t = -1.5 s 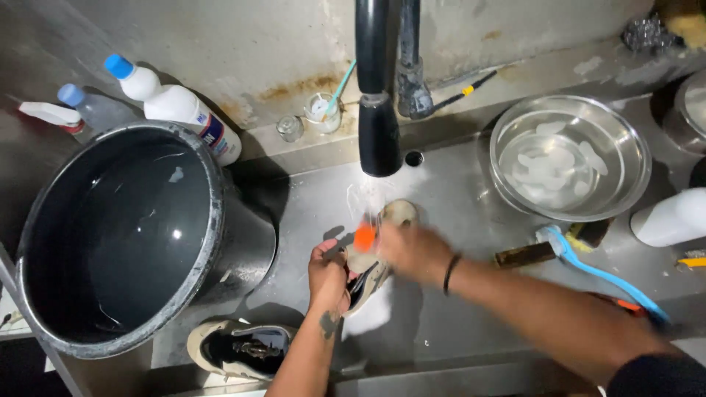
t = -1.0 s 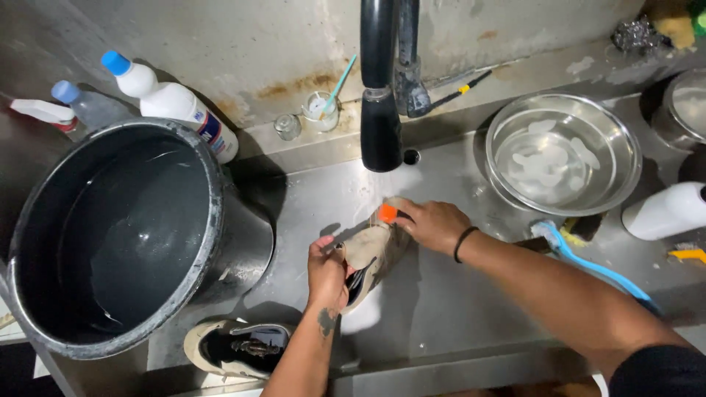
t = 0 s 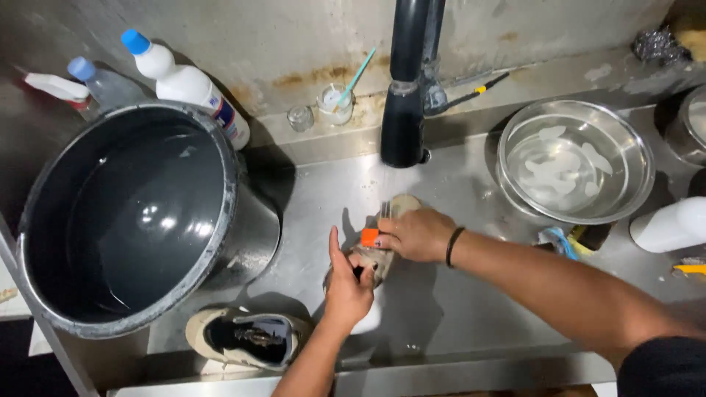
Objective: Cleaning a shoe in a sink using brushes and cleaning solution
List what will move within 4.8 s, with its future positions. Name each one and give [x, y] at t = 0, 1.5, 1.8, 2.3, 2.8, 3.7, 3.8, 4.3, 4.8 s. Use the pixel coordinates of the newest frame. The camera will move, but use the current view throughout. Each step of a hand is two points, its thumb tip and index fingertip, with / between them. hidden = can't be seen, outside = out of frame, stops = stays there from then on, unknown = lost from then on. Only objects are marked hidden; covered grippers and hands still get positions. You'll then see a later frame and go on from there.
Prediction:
beige sneaker: [377, 258] [374, 244] [367, 238] [367, 238] [367, 243] [353, 208] [356, 209] [368, 205] [370, 203]
orange-headed scrub brush: [374, 238] [408, 208] [421, 220] [431, 244] [455, 213] [395, 241] [421, 197] [408, 213] [385, 240]
left hand: [367, 269]/[330, 231] [392, 263]/[381, 213] [387, 252]/[379, 224] [389, 257]/[376, 228] [393, 265]/[374, 234] [371, 243]/[367, 211] [373, 246]/[370, 212] [375, 250]/[378, 216] [349, 271]/[363, 220]
right hand: [391, 229]/[381, 226] [415, 210]/[404, 193] [434, 236]/[420, 221] [436, 246]/[430, 227] [455, 221]/[453, 201] [422, 222]/[428, 234] [440, 193]/[445, 212] [422, 211]/[441, 221] [403, 220]/[422, 230]

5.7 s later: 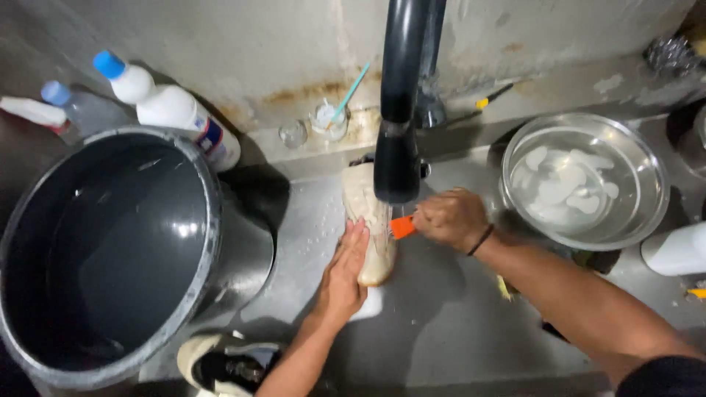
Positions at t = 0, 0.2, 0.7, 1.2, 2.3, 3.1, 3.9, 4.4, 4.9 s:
beige sneaker: [370, 223] [365, 221] [366, 227] [360, 235] [366, 274] [358, 275] [349, 264] [349, 272] [341, 273]
orange-headed scrub brush: [406, 226] [382, 254] [378, 261] [391, 221] [404, 222] [374, 251] [370, 252] [404, 217] [381, 216]
left hand: [363, 269]/[366, 226] [358, 270]/[362, 227] [345, 279]/[352, 239] [340, 290]/[346, 246] [331, 323]/[346, 276] [327, 327]/[335, 282] [331, 319]/[320, 276] [325, 326]/[310, 282] [330, 358]/[318, 306]
right hand: [414, 211]/[435, 223] [390, 238]/[416, 255] [397, 232]/[409, 244] [407, 221]/[423, 234] [412, 220]/[411, 225] [387, 241]/[402, 245] [396, 247]/[400, 253] [413, 213]/[419, 220] [399, 218]/[407, 226]

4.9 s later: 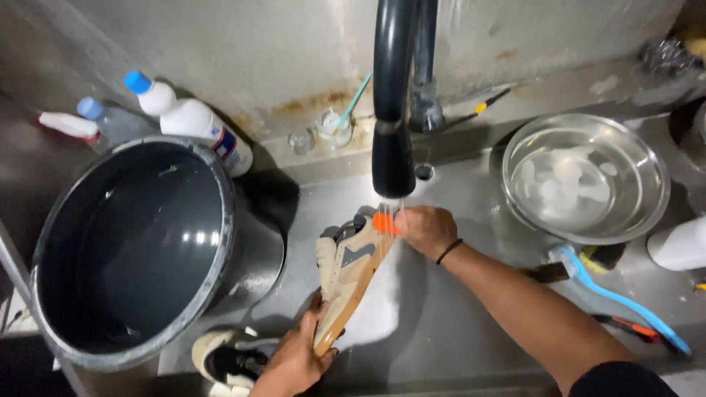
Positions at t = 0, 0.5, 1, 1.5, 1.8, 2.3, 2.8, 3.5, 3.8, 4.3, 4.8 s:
beige sneaker: [349, 278] [357, 294] [357, 291] [355, 285] [356, 287] [353, 287] [354, 291] [364, 292] [370, 272] [365, 268] [361, 272]
orange-headed scrub brush: [387, 224] [388, 245] [399, 224] [385, 241] [393, 231] [382, 252] [380, 250] [396, 230] [403, 220] [427, 229] [402, 242]
left hand: [338, 360]/[326, 309] [384, 305]/[364, 257] [379, 299]/[362, 257] [376, 296]/[363, 252] [375, 299]/[365, 246] [375, 299]/[363, 255] [375, 297]/[365, 242] [372, 297]/[369, 246] [397, 272]/[379, 265] [381, 289]/[375, 277] [389, 295]/[383, 285]
right hand: [405, 225]/[413, 233] [401, 233]/[423, 241] [402, 220]/[423, 223] [389, 234]/[410, 231] [397, 236]/[417, 220] [392, 222]/[405, 207] [387, 225]/[403, 212] [403, 208]/[412, 216] [417, 211]/[430, 219] [435, 215]/[442, 224] [417, 225]/[428, 234]

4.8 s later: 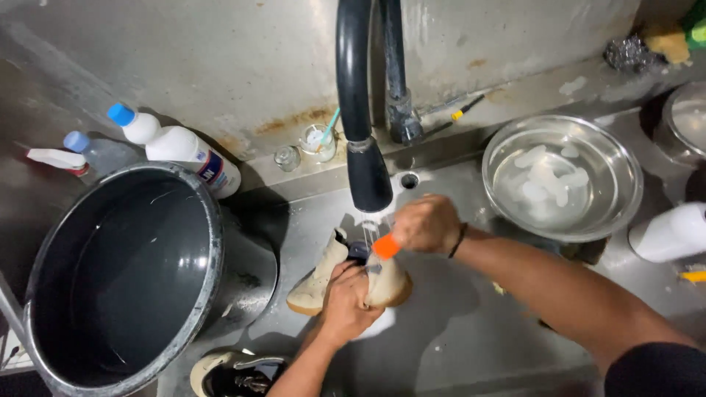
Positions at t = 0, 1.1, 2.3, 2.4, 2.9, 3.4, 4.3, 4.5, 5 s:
beige sneaker: [351, 278] [374, 257] [344, 257] [343, 253] [352, 262] [345, 275] [365, 277] [366, 267] [363, 265]
orange-headed scrub brush: [388, 246] [402, 214] [379, 226] [374, 222] [372, 229] [359, 248] [431, 237] [415, 220] [387, 207]
left hand: [379, 298]/[373, 289] [406, 293]/[377, 249] [321, 247]/[335, 261] [323, 252]/[337, 260] [333, 268]/[324, 263] [322, 278]/[317, 294] [335, 304]/[330, 316] [363, 293]/[353, 295] [369, 285]/[357, 305]
right hand: [402, 228]/[413, 236] [413, 212]/[418, 225] [383, 206]/[404, 223] [385, 209]/[405, 225] [375, 209]/[395, 223] [379, 220]/[384, 230] [438, 224]/[453, 246] [419, 221]/[434, 236] [389, 219]/[397, 217]

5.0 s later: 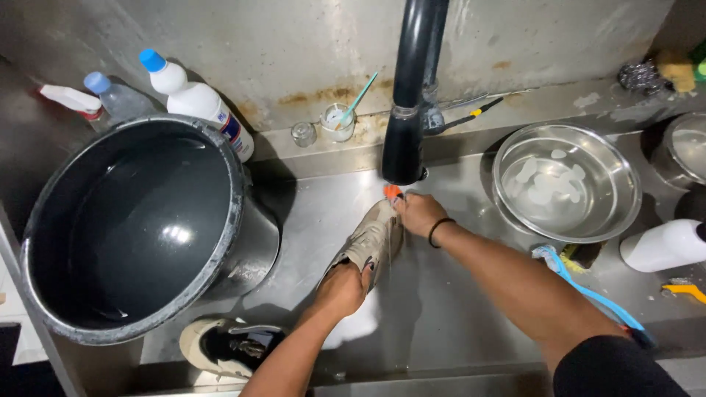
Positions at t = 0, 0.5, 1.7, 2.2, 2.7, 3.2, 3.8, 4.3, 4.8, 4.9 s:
beige sneaker: [365, 249] [370, 265] [384, 267] [390, 263] [393, 261] [373, 257] [373, 256] [370, 259] [370, 253] [369, 248]
orange-headed scrub brush: [395, 195] [390, 211] [408, 201] [409, 225] [391, 229] [397, 202] [383, 215] [389, 199] [395, 207] [395, 195]
left hand: [369, 269]/[355, 288] [389, 305]/[391, 294] [401, 301]/[406, 278] [409, 288]/[410, 299] [409, 294]/[411, 306] [396, 280]/[399, 296] [386, 283]/[389, 291] [381, 295]/[383, 301] [387, 295]/[391, 296] [390, 299]/[394, 298]
right hand: [396, 207]/[403, 207] [387, 213]/[412, 230] [409, 219]/[427, 222] [415, 224]/[433, 229] [398, 233]/[421, 235] [403, 213]/[422, 220] [392, 215]/[410, 223] [394, 212]/[411, 215] [398, 220]/[413, 229] [397, 208]/[411, 215]

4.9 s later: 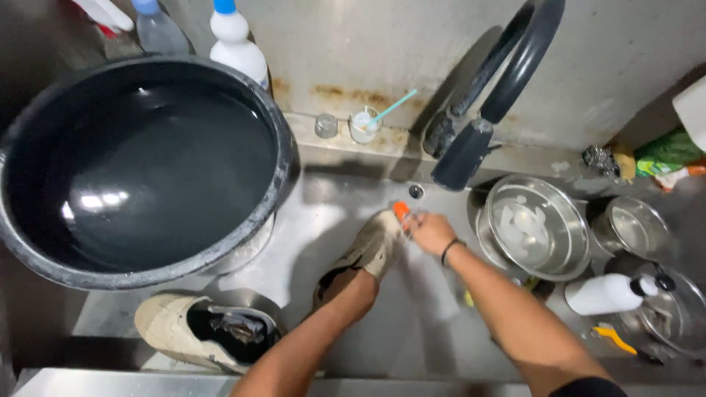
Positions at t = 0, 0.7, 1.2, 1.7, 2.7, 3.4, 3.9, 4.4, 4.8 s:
beige sneaker: [363, 258] [367, 278] [369, 279] [373, 281] [371, 276] [368, 257] [391, 265] [370, 254] [386, 249]
orange-headed scrub brush: [404, 213] [388, 242] [398, 234] [412, 226] [378, 276] [448, 228] [449, 290] [445, 320] [457, 315]
left hand: [375, 311]/[378, 311] [382, 318]/[385, 312] [383, 320]/[385, 319] [382, 319]/[384, 322] [381, 318]/[383, 319] [364, 305]/[365, 309] [359, 262]/[359, 264] [415, 259]/[408, 214] [410, 199]/[384, 176]
right hand: [404, 225]/[412, 235] [401, 249]/[407, 256] [408, 243]/[418, 250] [409, 243]/[417, 246] [392, 281]/[404, 279] [442, 230]/[444, 242] [456, 297]/[466, 303] [455, 329]/[464, 336] [467, 326]/[472, 338]

